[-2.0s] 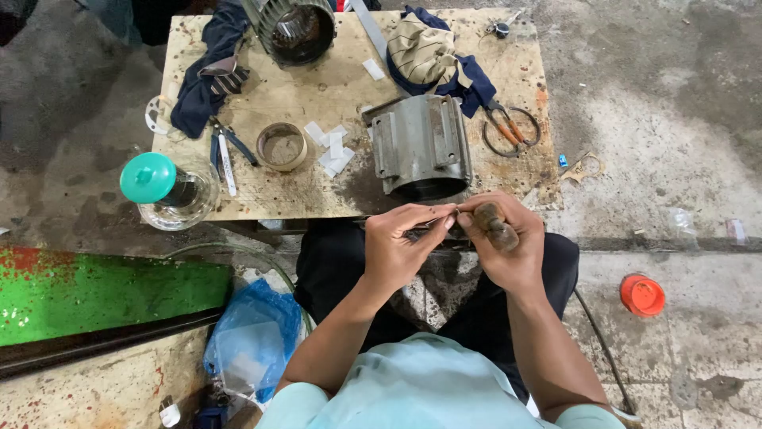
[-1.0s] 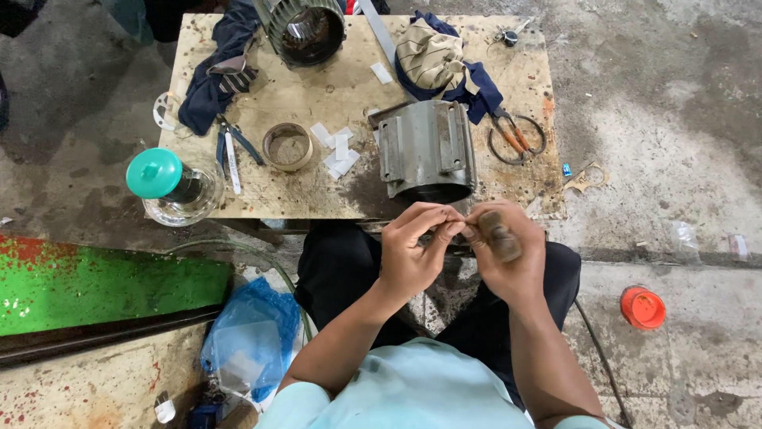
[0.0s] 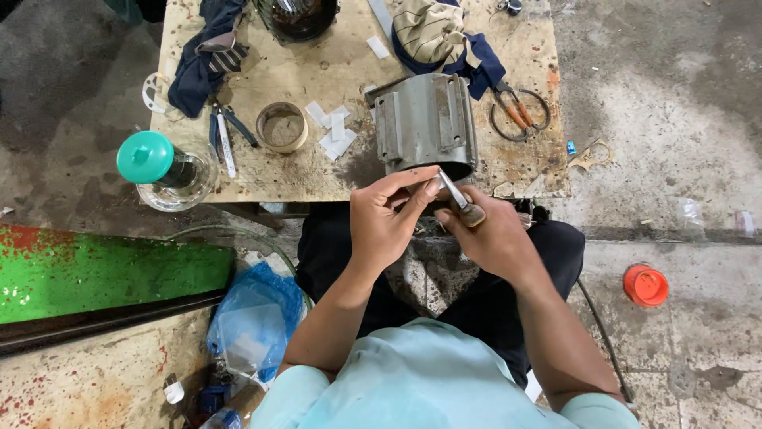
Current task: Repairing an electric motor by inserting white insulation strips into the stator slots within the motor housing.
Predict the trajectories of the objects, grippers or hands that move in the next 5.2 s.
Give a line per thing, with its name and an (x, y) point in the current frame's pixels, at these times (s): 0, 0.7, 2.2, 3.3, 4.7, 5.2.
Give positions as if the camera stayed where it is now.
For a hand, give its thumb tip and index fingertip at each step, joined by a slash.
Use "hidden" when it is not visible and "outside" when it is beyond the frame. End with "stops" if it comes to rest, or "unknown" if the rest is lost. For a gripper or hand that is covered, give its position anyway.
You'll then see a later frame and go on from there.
yellow-handled long-nose pliers: (464, 206) (520, 174) (507, 159) stops
white insulation strip: (437, 182) (431, 178) (458, 213) (461, 214) (450, 206) (458, 206)
left hand: (436, 182)/(432, 164) (423, 182)/(426, 163) (455, 219)/(458, 207) (450, 217)/(463, 215) (451, 216)/(438, 200) (456, 212)/(457, 194)
right hand: (439, 220)/(448, 202) (506, 177)/(523, 151) (469, 211)/(468, 208) (468, 213)/(460, 210) (466, 204)/(464, 198) (462, 206)/(464, 204)

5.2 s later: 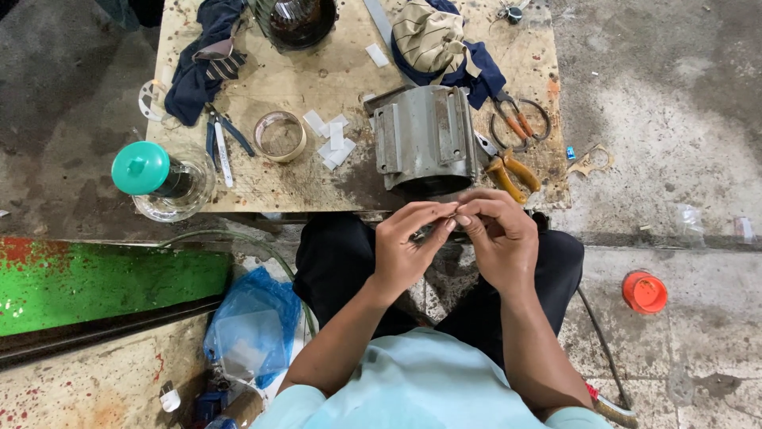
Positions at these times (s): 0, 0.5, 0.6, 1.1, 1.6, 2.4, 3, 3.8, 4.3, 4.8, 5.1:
grey metal motor housing: (423, 139) (423, 139) (423, 139) (423, 139) (423, 139) (423, 132) (423, 134) (435, 137) (443, 135) stops
white insulation strip: (455, 213) (459, 219) (462, 221) (460, 215) (444, 214) (420, 181) hidden hidden hidden hidden hidden
left hand: (453, 219)/(454, 201) (455, 228)/(453, 214) (456, 230)/(455, 217) (454, 227)/(458, 217) (440, 218)/(439, 200) (423, 151)/(400, 83) (418, 156)/(369, 95) (439, 183)/(389, 94) (441, 184)/(403, 103) (437, 176)/(399, 106) (435, 183)/(400, 107)
right hand: (459, 212)/(460, 211) (461, 217)/(456, 207) (465, 219)/(456, 209) (470, 214)/(456, 204) (437, 228)/(441, 215) (426, 189)/(430, 177) (437, 184)/(439, 175) (446, 183)/(444, 175) (444, 184)/(454, 167) (434, 193)/(444, 177) (439, 188)/(445, 185)

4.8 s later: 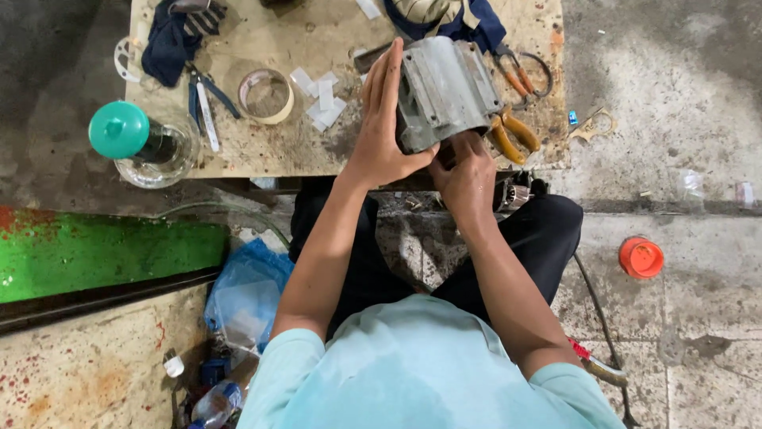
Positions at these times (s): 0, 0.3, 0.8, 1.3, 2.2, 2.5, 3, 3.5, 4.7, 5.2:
yellow-handled long-nose pliers: (511, 132) (511, 132) (511, 132) (511, 132) (513, 124) (513, 126) (517, 95) (526, 98) (495, 207) (500, 194)
white insulation strip: (326, 94) (326, 94) (326, 94) (326, 94) hidden hidden hidden hidden (453, 203) (461, 192)
left hand: (442, 139)/(403, 58) (440, 146)/(403, 60) (441, 148)/(411, 56) (438, 148)/(415, 56) (357, 120)/(349, 98) (352, 118)/(354, 97) (336, 114)/(339, 101) (317, 87)/(314, 64) (449, 201)/(443, 190) (453, 193)/(455, 187)
right hand: (439, 157)/(449, 139) (444, 152)/(450, 149) (453, 148)/(459, 138) (458, 141)/(466, 128) (501, 128)/(523, 111) (492, 135)/(514, 110) (511, 110)/(528, 94) (518, 114)/(542, 97) (458, 201)/(466, 203) (467, 193)/(470, 189)

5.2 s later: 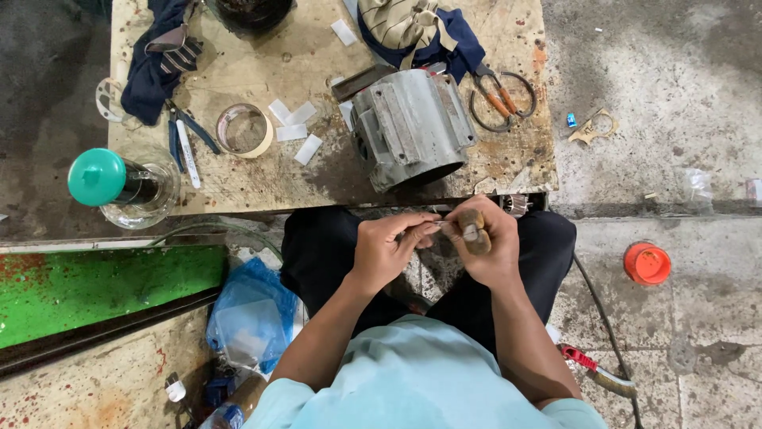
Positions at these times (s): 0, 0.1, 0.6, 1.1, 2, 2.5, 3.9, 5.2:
yellow-handled long-nose pliers: (474, 230) (478, 232) (465, 224) (472, 222) (477, 231) (467, 225) (474, 221) (456, 213)
white insulation strip: (438, 224) (437, 225) (419, 222) (434, 212) (443, 207) (443, 207) (440, 202) (435, 184)
left hand: (431, 224)/(434, 217) (434, 221)/(432, 220) (399, 207)/(406, 209) (427, 209)/(433, 199) (436, 210)/(441, 203) (440, 208)/(439, 202) (429, 194)/(436, 197) (428, 190)/(424, 175)
right hand: (447, 222)/(448, 219) (446, 221)/(449, 219) (441, 218)/(446, 226) (439, 219)/(447, 228) (443, 210)/(457, 228) (444, 210)/(444, 211) (441, 206)/(445, 208) (439, 233)/(437, 192)

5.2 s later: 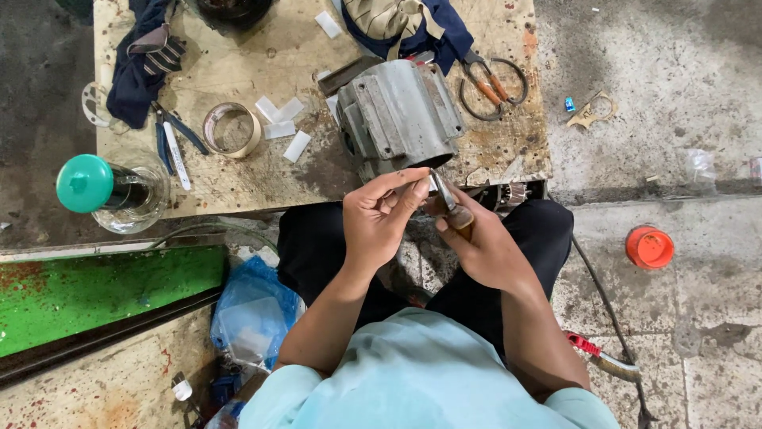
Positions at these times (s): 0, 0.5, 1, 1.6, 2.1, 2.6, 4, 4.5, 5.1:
yellow-handled long-nose pliers: (454, 210) (454, 210) (480, 212) (487, 215) (489, 224) (481, 225) (475, 227) (472, 212) (448, 218)
white insulation strip: (430, 182) (430, 180) (424, 191) (445, 204) (445, 206) (446, 206) (448, 210) (429, 200) (428, 190)
left hand: (423, 188)/(420, 173) (428, 190)/(426, 170) (432, 202)/(413, 184) (437, 206)/(444, 194) (437, 207)/(444, 202) (434, 211)/(444, 207) (446, 212)/(443, 206) (424, 198)/(426, 194) (425, 196)/(424, 181)
right hand: (437, 230)/(433, 189) (430, 217)/(442, 189) (430, 216)/(440, 213) (448, 209)/(451, 214) (448, 211)/(452, 211) (451, 206)/(453, 207) (447, 208)/(448, 214) (444, 217)/(441, 208) (440, 231)/(432, 203)

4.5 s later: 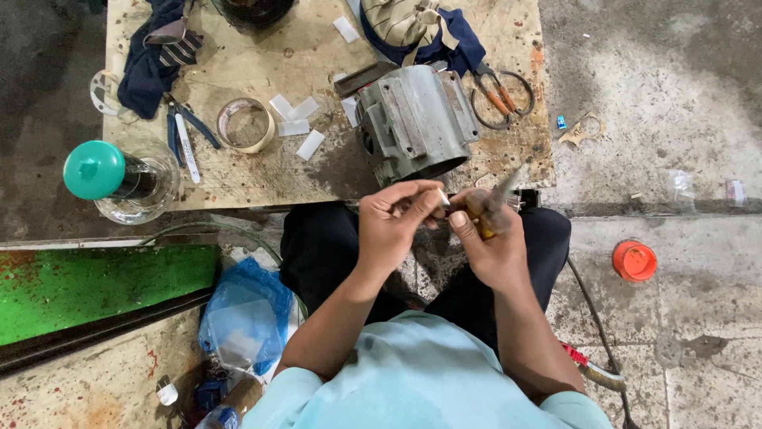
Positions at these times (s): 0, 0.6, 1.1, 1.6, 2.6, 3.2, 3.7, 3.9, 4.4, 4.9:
yellow-handled long-nose pliers: (491, 209) (464, 215) (497, 169) (491, 153) stops
white insulation strip: (443, 198) (443, 188) (436, 183) (444, 202) (454, 200) (465, 211) (460, 203) (443, 202) (451, 205) (448, 196)
left hand: (438, 196)/(440, 193) (440, 194)/(440, 180) (426, 187)/(434, 168) (432, 201)/(436, 171) (456, 215)/(453, 199) (452, 217)/(467, 207) (453, 207)/(456, 194) (438, 208)/(434, 193) (447, 211)/(447, 201) (449, 210)/(447, 199)
right hand: (455, 216)/(452, 207) (449, 230)/(442, 203) (482, 179)/(505, 142) (479, 179)/(470, 172) (462, 210)/(464, 204) (473, 206)/(468, 202) (469, 202)/(474, 180) (447, 209)/(450, 202) (453, 205)/(459, 199) (451, 201)/(452, 197)

